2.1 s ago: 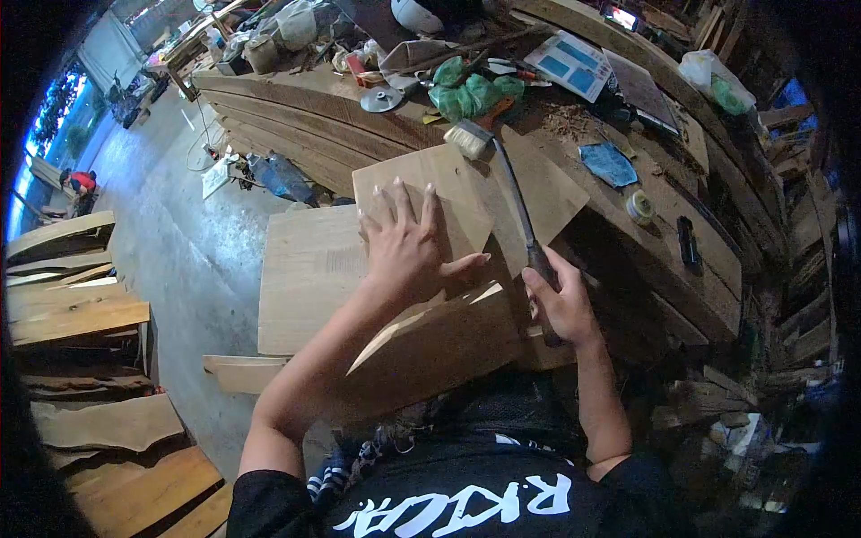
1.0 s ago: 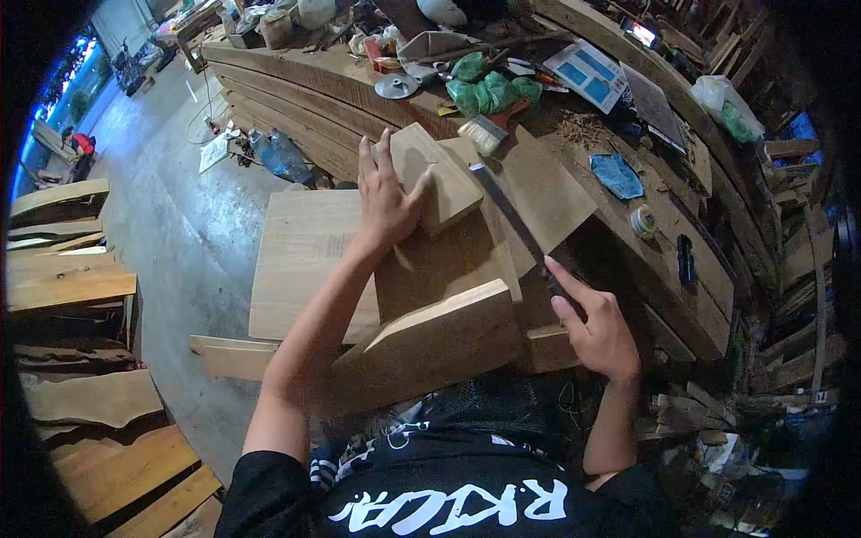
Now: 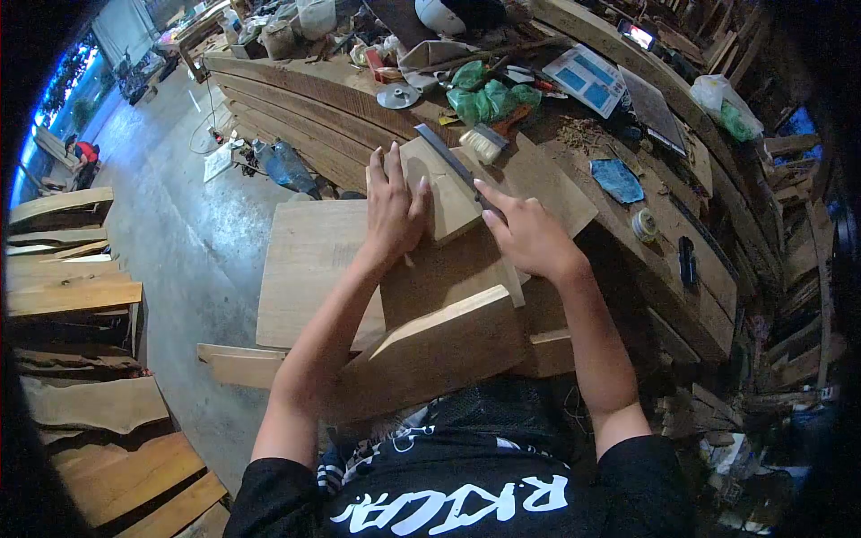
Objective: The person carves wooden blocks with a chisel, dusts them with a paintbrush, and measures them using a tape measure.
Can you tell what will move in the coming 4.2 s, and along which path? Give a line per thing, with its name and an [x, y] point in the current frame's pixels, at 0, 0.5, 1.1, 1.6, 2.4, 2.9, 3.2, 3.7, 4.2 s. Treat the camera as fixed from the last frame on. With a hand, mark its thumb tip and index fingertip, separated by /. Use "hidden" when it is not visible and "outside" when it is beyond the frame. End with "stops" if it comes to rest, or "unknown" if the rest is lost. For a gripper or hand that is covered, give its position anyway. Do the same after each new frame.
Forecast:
long chisel with dark handle: [475, 188] [537, 267] [510, 231] [485, 203] [532, 247] [489, 191] [519, 225] [542, 262] [493, 196]
right hand: [489, 213]/[482, 182] [554, 297]/[545, 265] [528, 253]/[518, 223] [507, 227]/[495, 196] [553, 267]/[538, 236] [505, 219]/[499, 189] [535, 260]/[525, 212] [558, 293]/[549, 247] [510, 240]/[504, 188]

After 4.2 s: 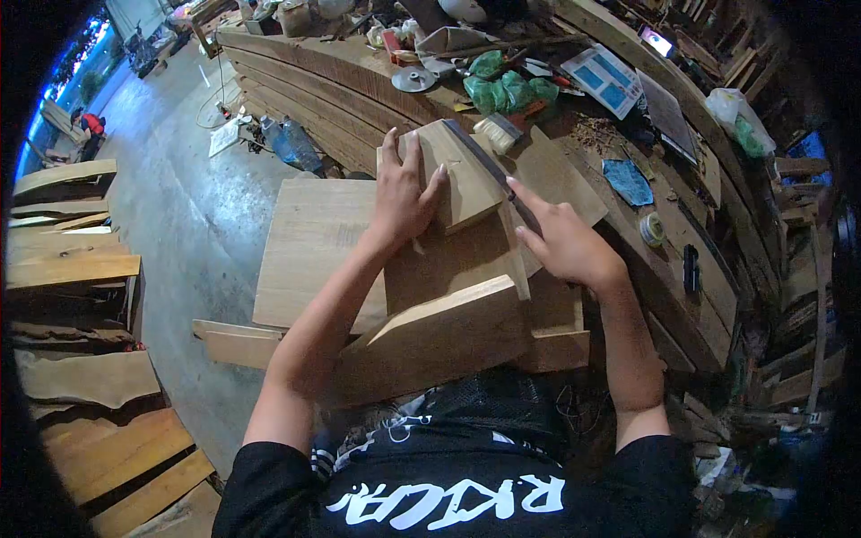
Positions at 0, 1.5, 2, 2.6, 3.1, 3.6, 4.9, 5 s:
long chisel with dark handle: [507, 186] [455, 168] [371, 196] [372, 282] [396, 223] [390, 221] [367, 260] [363, 272]
small rectangular wooden block: [457, 175] [474, 148] [474, 148] [447, 167] stops
left hand: [443, 168]/[411, 132] [441, 221]/[444, 188] [365, 227]/[377, 213] [375, 310]/[381, 300] [396, 243]/[393, 247] [395, 245]/[393, 241] [367, 282]/[375, 277] [365, 296]/[374, 287]
right hand: [521, 231]/[518, 178] [461, 234]/[474, 150] [415, 247]/[406, 183] [454, 129]/[459, 117] [460, 129]/[460, 116] stops

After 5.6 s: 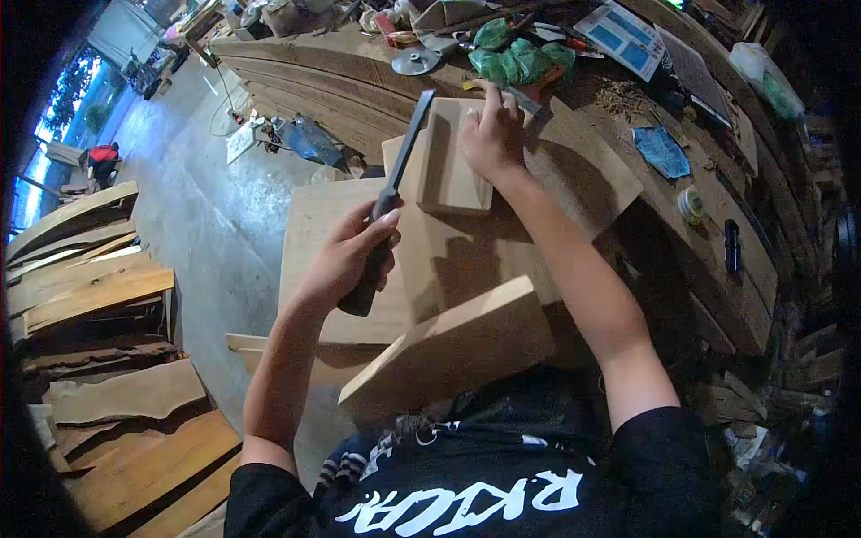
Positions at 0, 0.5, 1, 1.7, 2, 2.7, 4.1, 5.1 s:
long chisel with dark handle: [391, 192] [460, 134] [626, 109] [627, 135] [612, 120] stops
small rectangular wooden block: [456, 156] [452, 128] stops
small red glue bottle: [385, 26] [385, 26] [385, 26] [385, 26] [385, 26] [385, 26] [404, 10] [450, 72]
long wooden board with arched edge: [451, 348] [451, 348] [464, 345] [457, 297] [470, 271] [464, 283] [451, 282] [451, 282]
left hand: [392, 212]/[400, 204] [463, 156]/[459, 140] [423, 332]/[413, 314] [442, 263]/[418, 252] [463, 220]/[438, 189] [447, 241]/[457, 204] [412, 22]/[417, 25] [432, 107]/[441, 67]
right hand: [469, 112]/[477, 84] [474, 96]/[471, 106] [614, 63]/[613, 84] [619, 102]/[637, 117] [578, 60]/[584, 64] [474, 216]/[462, 170] [477, 211]/[465, 171] [501, 159]/[519, 118]

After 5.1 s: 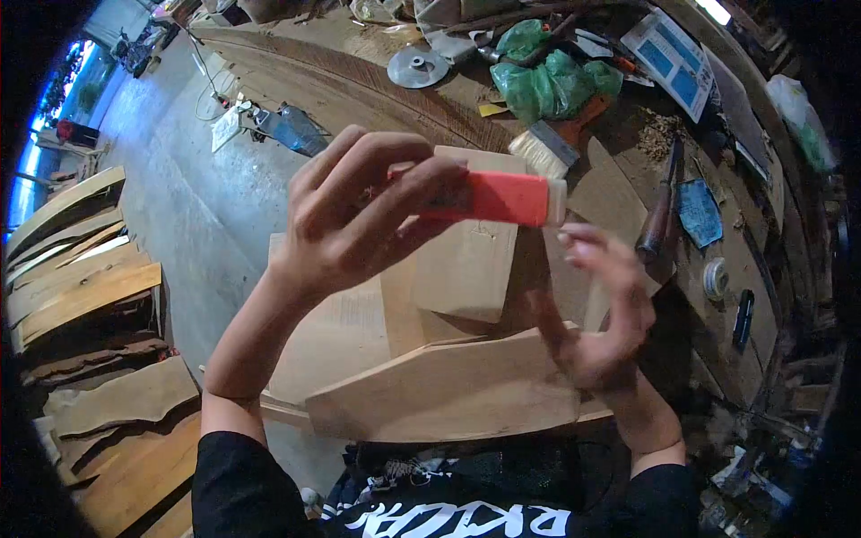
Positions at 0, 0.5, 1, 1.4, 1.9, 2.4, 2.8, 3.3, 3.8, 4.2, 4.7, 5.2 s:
wide paintbrush with wooden handle: [556, 141] [556, 141] [556, 141] [556, 141] [556, 141] [556, 141] [556, 141] [557, 142] [571, 166] [521, 283] [466, 165] [497, 275]
small red glue bottle: [482, 196] [476, 256] [466, 267] [464, 276] [461, 264] [339, 59] [359, 34] [350, 39] stops
left hand: [441, 204]/[463, 155] [451, 267]/[465, 213] [443, 285]/[440, 242] [444, 294]/[432, 256] [441, 281]/[433, 245] [351, 71]/[328, 72] [374, 41]/[339, 49] [353, 52]/[308, 37] [415, 196]/[414, 148] [430, 164]/[434, 157] [423, 168]/[426, 172] [427, 178]/[427, 188]
right hand: [532, 298]/[570, 247] [530, 295]/[543, 239] [523, 285]/[533, 249] [525, 296]/[532, 258] [521, 287]/[524, 243] [569, 218]/[567, 177] [582, 184]/[560, 143] [590, 158]/[552, 120] [591, 178]/[567, 125] [585, 307]/[552, 264] [522, 206]/[505, 182] [487, 224]/[496, 204]

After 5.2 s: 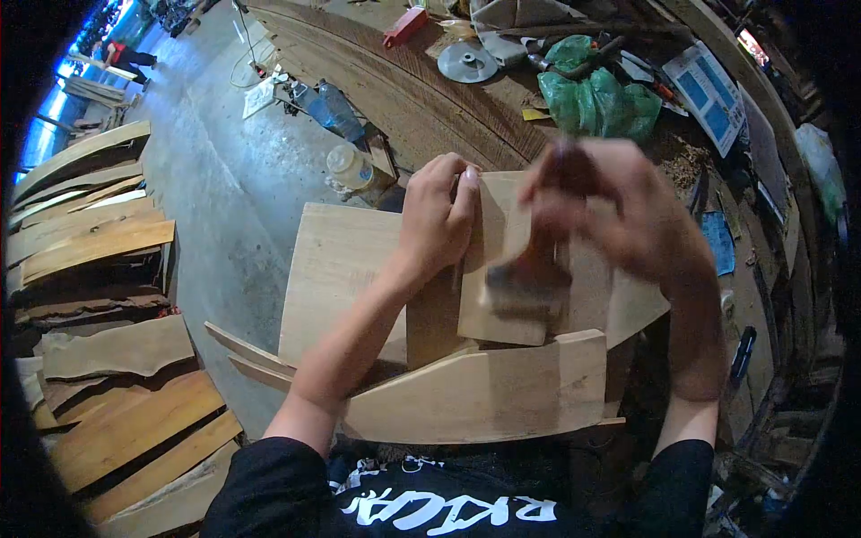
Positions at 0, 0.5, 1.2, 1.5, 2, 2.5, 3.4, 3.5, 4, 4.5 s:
small rectangular wooden block: [509, 249] [509, 290] [510, 265] [500, 266] [504, 272] [508, 273] [512, 261] [515, 261] [493, 209] [401, 263]
wide paintbrush with wooden handle: [535, 262] [486, 234] [487, 223] [499, 326] [465, 197] [472, 201] [353, 327] [343, 347] [257, 345] [352, 334]
left hand: [470, 168]/[467, 178] [495, 209]/[489, 188] [493, 235]/[482, 217] [497, 347]/[509, 335] [467, 210]/[482, 185] [473, 193]/[489, 179] [350, 352]/[348, 314] [336, 369]/[336, 328] [234, 359]/[226, 326] [330, 334]/[326, 289]
right hand: [534, 213]/[542, 197] [469, 173]/[482, 178] [509, 132]/[524, 138] [509, 134]/[523, 139] [513, 131]/[517, 143] [515, 130]/[520, 141] [456, 310]/[480, 217] [468, 300]/[484, 213] [495, 205]/[480, 141] [412, 312]/[425, 221]

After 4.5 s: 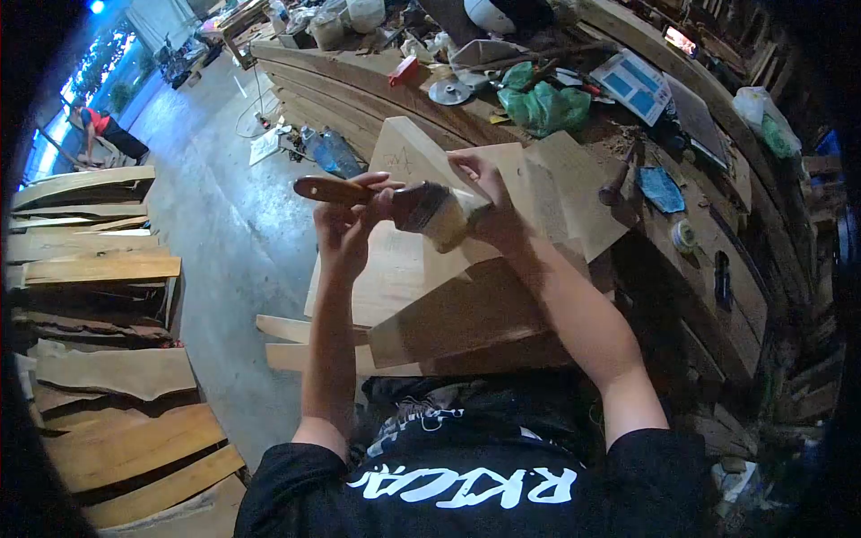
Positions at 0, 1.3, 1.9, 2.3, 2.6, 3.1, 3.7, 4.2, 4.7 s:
small rectangular wooden block: [424, 175] [441, 173] [443, 183] [443, 170] [439, 156] [447, 158] [451, 145] [463, 150] [485, 124]
wide paintbrush with wooden handle: [397, 204] [408, 181] [367, 181] [399, 202] [447, 202] [355, 122] [436, 185] [404, 140] [450, 179]
left hand: [385, 197]/[382, 175] [402, 208]/[408, 194] [360, 184]/[354, 167] [408, 213]/[409, 195] [437, 222]/[448, 201] [349, 119]/[353, 103] [435, 195]/[442, 180] [412, 156]/[413, 132] [469, 204]/[468, 163]
right hand: [433, 202]/[436, 158] [450, 204]/[458, 155] [469, 169]/[452, 161] [489, 147]/[442, 146] [490, 142]/[444, 138] [499, 121]/[437, 124] [499, 135]/[447, 133] [501, 120]/[444, 120] [460, 175]/[462, 154]

